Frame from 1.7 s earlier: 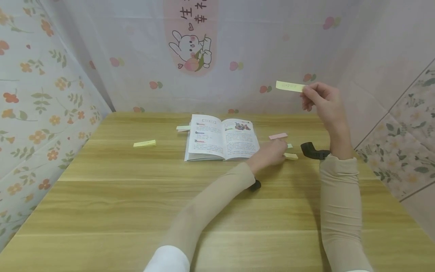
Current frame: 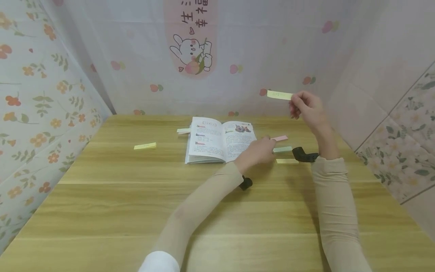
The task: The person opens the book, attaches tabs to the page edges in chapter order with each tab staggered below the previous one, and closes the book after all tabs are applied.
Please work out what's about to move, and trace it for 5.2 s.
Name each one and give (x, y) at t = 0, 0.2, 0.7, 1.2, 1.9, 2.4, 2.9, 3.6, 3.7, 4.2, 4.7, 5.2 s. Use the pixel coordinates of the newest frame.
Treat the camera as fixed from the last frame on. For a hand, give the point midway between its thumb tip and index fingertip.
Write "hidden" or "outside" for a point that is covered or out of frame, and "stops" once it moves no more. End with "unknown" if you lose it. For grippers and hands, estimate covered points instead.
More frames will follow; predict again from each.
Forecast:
single yellow sticky tab: (280, 95) (278, 98) (273, 110) (267, 123) (262, 135) (261, 138) (262, 139) (263, 140) (263, 140) (258, 141) hidden hidden
left hand: (277, 152) (272, 148) (256, 141) (249, 139) (250, 142) (252, 142) (255, 144) (255, 147) stops
right hand: (294, 100) (292, 102) (286, 113) (280, 125) (273, 135) (273, 138) (273, 140) (276, 136) (275, 134) (260, 139) stops

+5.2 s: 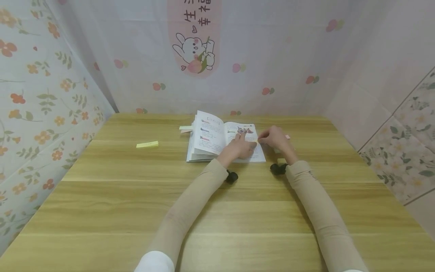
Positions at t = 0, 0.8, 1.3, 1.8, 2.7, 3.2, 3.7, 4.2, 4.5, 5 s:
single yellow sticky tab: hidden (263, 141) (263, 141) (263, 141) (263, 141) (263, 141) (264, 139) (265, 135) (265, 132) (264, 122)
left hand: (257, 147) (253, 138) (243, 134) (229, 134) (210, 145) (207, 152) stops
right hand: (262, 140) (259, 128) (257, 127) (258, 131) (259, 151) (258, 157) (258, 156) (259, 152) (258, 149) (258, 138)

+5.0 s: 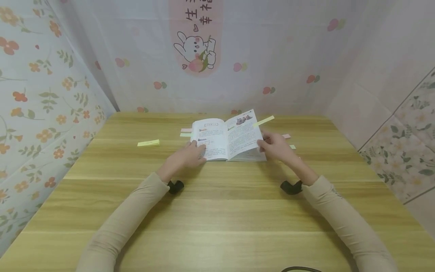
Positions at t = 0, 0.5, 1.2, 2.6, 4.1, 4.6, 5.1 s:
single yellow sticky tab: (265, 121) (256, 111) (238, 104) (199, 114) (186, 136) (184, 141) (184, 141)
left hand: (207, 153) (208, 153) (207, 153) (211, 128) (196, 151) (192, 156) (205, 152)
right hand: (259, 137) (255, 136) (239, 135) (221, 143) (223, 145) (222, 147) (221, 151)

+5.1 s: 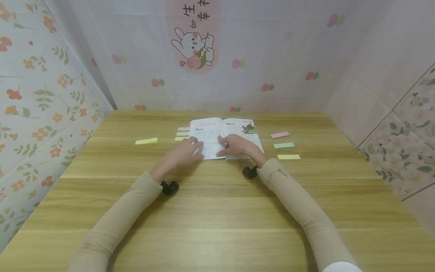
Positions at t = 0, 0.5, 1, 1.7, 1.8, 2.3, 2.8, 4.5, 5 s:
right hand: (220, 149) (219, 144) (217, 131) (218, 131) (218, 132) (219, 136) (220, 139) (224, 147) (224, 147)

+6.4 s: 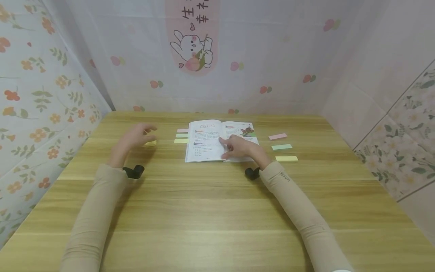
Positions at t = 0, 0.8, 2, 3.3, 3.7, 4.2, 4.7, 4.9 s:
yellow sticky tab pad: (150, 143) (146, 142) (155, 131) (184, 126) (192, 130) (196, 135) stops
left hand: (158, 134) (141, 146) (153, 134) (182, 128) (191, 131) (198, 136) stops
right hand: (222, 148) (222, 148) (225, 143) (226, 122) (221, 125) (216, 130) (213, 134) (211, 135)

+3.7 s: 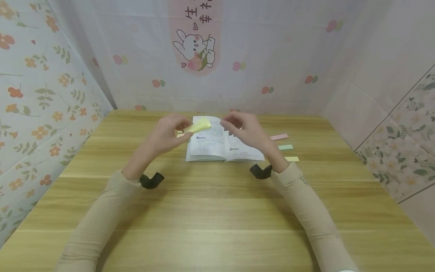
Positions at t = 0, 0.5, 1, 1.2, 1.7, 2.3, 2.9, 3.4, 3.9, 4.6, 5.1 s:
yellow sticky tab pad: (197, 128) (203, 133) (204, 135) (204, 135) (205, 134) (211, 129) (231, 132) (247, 139) (258, 147) (281, 156) (288, 159)
single yellow sticky tab: hidden hidden hidden hidden (204, 130) (227, 111) (248, 102) (269, 96) (285, 96) (302, 94) (307, 93)
left hand: (193, 131) (201, 135) (201, 138) (201, 139) (200, 136) (207, 132) (226, 135) (243, 142) (254, 148) (277, 156) (286, 160)
right hand: (223, 124) (218, 130) (216, 133) (214, 134) (219, 128) (242, 112) (264, 103) (284, 99) (298, 99) (315, 98) (320, 98)

